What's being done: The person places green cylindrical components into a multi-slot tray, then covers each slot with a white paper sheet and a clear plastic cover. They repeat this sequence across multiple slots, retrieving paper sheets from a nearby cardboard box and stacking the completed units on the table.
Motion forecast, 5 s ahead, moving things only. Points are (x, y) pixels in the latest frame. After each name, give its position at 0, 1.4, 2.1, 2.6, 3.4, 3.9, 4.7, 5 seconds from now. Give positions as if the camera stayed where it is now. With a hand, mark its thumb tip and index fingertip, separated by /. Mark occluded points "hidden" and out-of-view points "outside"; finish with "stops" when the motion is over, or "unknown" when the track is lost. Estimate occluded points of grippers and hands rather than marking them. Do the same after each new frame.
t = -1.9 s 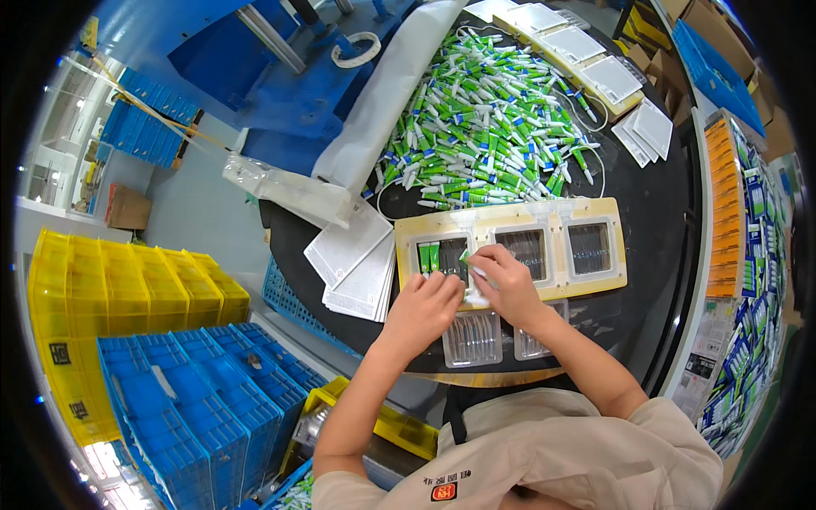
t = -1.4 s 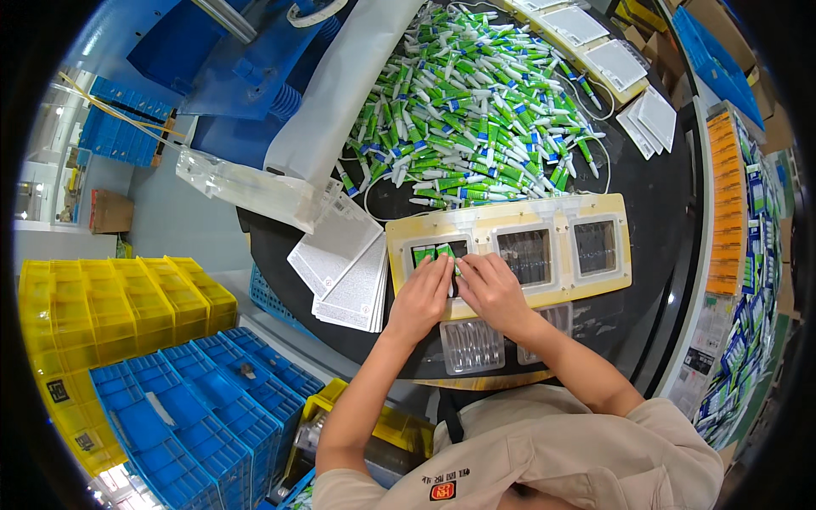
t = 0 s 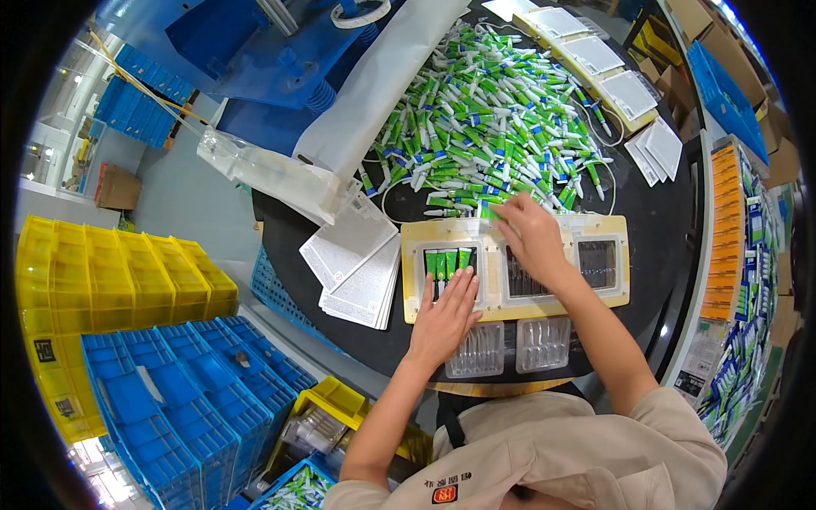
green and white tube: (492, 212) (468, 265) (469, 270) stops
green and white tube: hidden hidden hidden hidden hidden (551, 232) (527, 265) (533, 263)
left hand: (477, 313)/(473, 278) (455, 311)/(449, 280) (453, 311)/(447, 280) (456, 313)/(444, 274) (446, 213)/(445, 196) (439, 197)/(436, 192) (510, 296)/(503, 276) (506, 239)/(507, 219)
right hand: (498, 225)/(494, 211) (466, 286)/(466, 267) (457, 283)/(455, 264) (465, 298)/(465, 274) (480, 194)/(482, 186) (542, 241)/(542, 227) (516, 295)/(520, 274) (541, 198)/(550, 193)

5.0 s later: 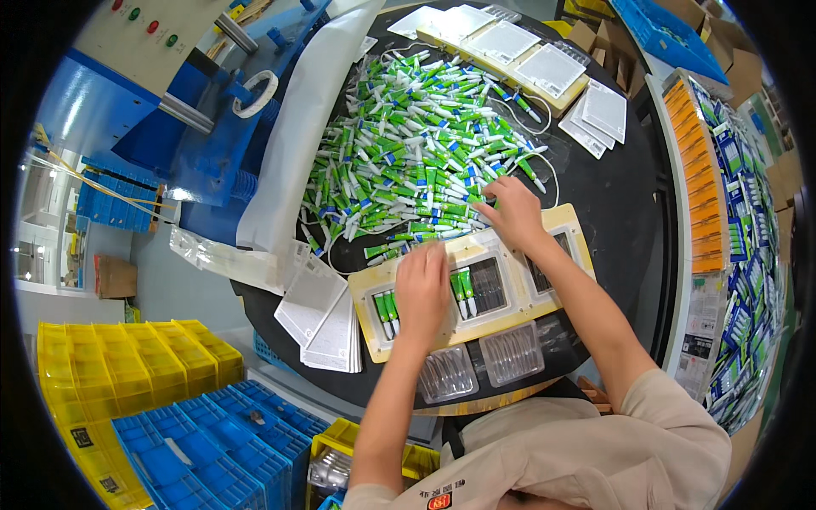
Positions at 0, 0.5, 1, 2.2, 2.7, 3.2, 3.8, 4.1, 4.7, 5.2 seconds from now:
green and white tube: hidden (425, 198) (477, 281) stops
green and white tube: hidden (514, 223) (493, 276) (486, 280) stops
left hand: (450, 263)/(444, 244) (425, 216)/(425, 203) (484, 299)/(481, 291) (501, 316)/(491, 286) (498, 314)/(488, 283) (498, 317)/(487, 285) (493, 320)/(483, 287) (492, 320)/(482, 287) (496, 325)/(485, 291) (499, 326)/(488, 288)
right hand: (479, 211)/(487, 202) (519, 230)/(513, 216) (507, 301)/(498, 286) (441, 208)/(447, 200) (514, 291)/(504, 280) (509, 298)/(497, 281) (495, 294)/(494, 269) (492, 293)/(490, 264) (509, 294)/(503, 277) (504, 288)/(497, 275)

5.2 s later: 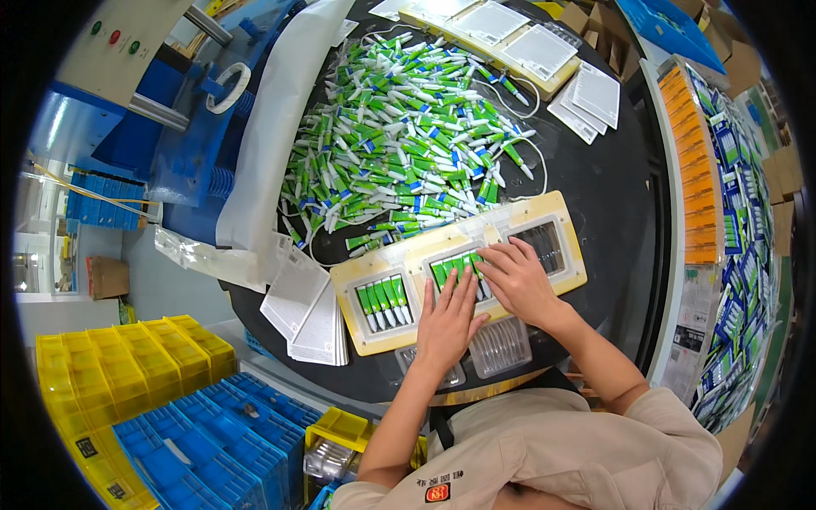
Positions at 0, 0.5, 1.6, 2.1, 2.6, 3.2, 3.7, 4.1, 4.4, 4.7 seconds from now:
green and white tube: hidden hidden hidden (547, 189) (552, 243) stops
green and white tube: hidden hidden hidden hidden hidden hidden (500, 167) (565, 237) (547, 238) (545, 237)
left hand: (486, 316)/(473, 277) (414, 223)/(412, 215) (502, 282)/(517, 262) (472, 181)/(479, 173) (533, 268)/(538, 247) (532, 293)/(520, 258) (527, 299)/(518, 263) (546, 295)/(542, 258) stops
right hand: (490, 278)/(483, 265) (458, 218)/(472, 214) (539, 245)/(543, 231) (552, 198)/(552, 186) (555, 264)/(557, 252) (531, 201)/(533, 191) (496, 168)/(497, 172) (563, 244)/(564, 232) (556, 262)/(553, 244) (551, 265)/(549, 246)

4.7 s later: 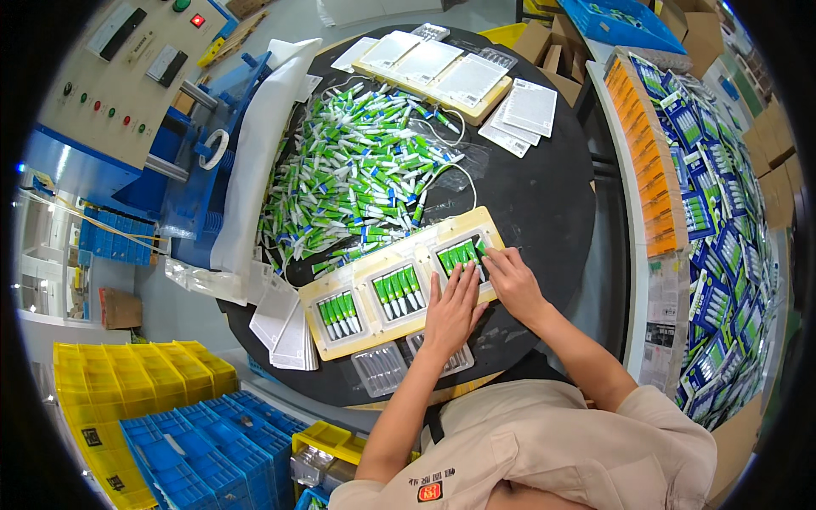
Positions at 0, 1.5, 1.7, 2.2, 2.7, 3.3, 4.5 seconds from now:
left hand: (485, 304)/(475, 271) (459, 313)/(446, 279) (462, 300)/(453, 267) (508, 288)/(512, 256) (645, 386)/(659, 380) (629, 366)/(640, 357) (577, 350)/(582, 343)
right hand: (491, 276)/(486, 258) (500, 269)/(493, 253) (554, 285)/(546, 265) unknown

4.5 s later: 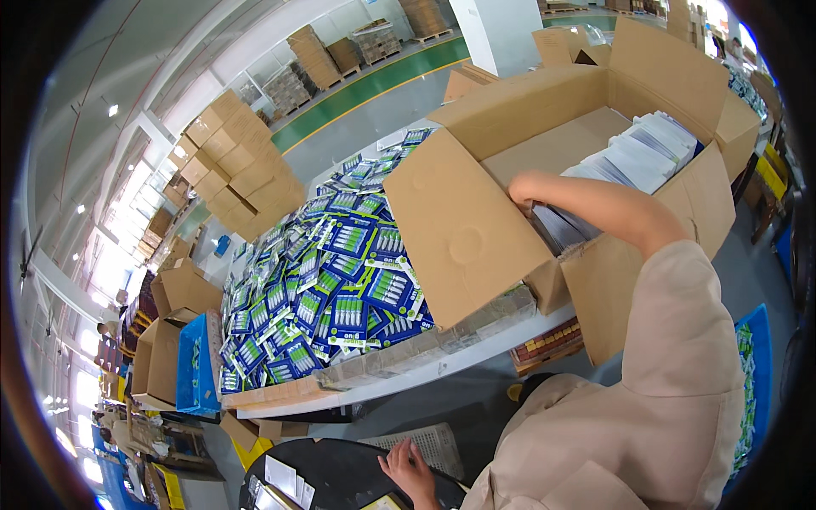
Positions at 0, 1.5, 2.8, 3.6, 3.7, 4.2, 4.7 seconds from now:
stack of white backing cards: (548, 224) (370, 441) (361, 481) (351, 493) stops
white backing card: hidden hidden (356, 488) outside outside outside outside
left hand: (415, 447)/(411, 442) outside (406, 508)/outside outside outside outside outside
right hand: (533, 221)/(533, 208) (349, 443)/(340, 444) (384, 464)/(365, 476) (357, 489)/(351, 500) outside outside outside

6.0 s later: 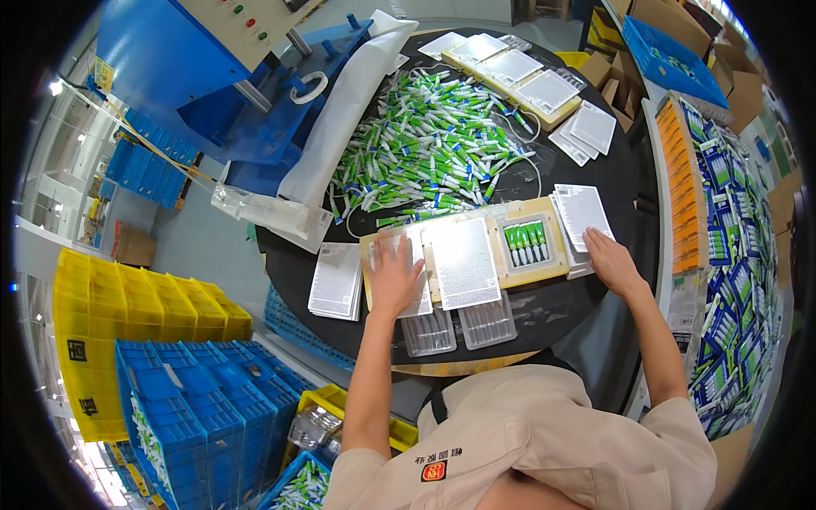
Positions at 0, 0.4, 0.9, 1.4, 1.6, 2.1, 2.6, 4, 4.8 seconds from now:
white backing card: (584, 218) (577, 233) (570, 234) (526, 252) (523, 252) (522, 253) (522, 253) hidden hidden
sealed white-backed blister pack: hidden hidden hidden hidden hidden hidden hidden (478, 252) (504, 261)
sealed white-backed blister pack: hidden hidden hidden hidden hidden hidden hidden (471, 245) (522, 258)
left hand: (420, 264)/(400, 235) (491, 322)/(483, 287) (483, 322)/(475, 299) (483, 331)/(476, 308) (492, 329)/(486, 307) (478, 333)/(473, 312) (367, 388)/(376, 383) (315, 330)/(332, 321) (384, 343)/(372, 334)
right hand: (595, 258)/(588, 235) (588, 262)/(584, 251) (584, 261)/(580, 251) (537, 295)/(528, 279) (533, 299)/(526, 276) (524, 268)/(519, 238) (628, 220)/(619, 226) (487, 291)/(479, 263) (549, 291)/(540, 267)

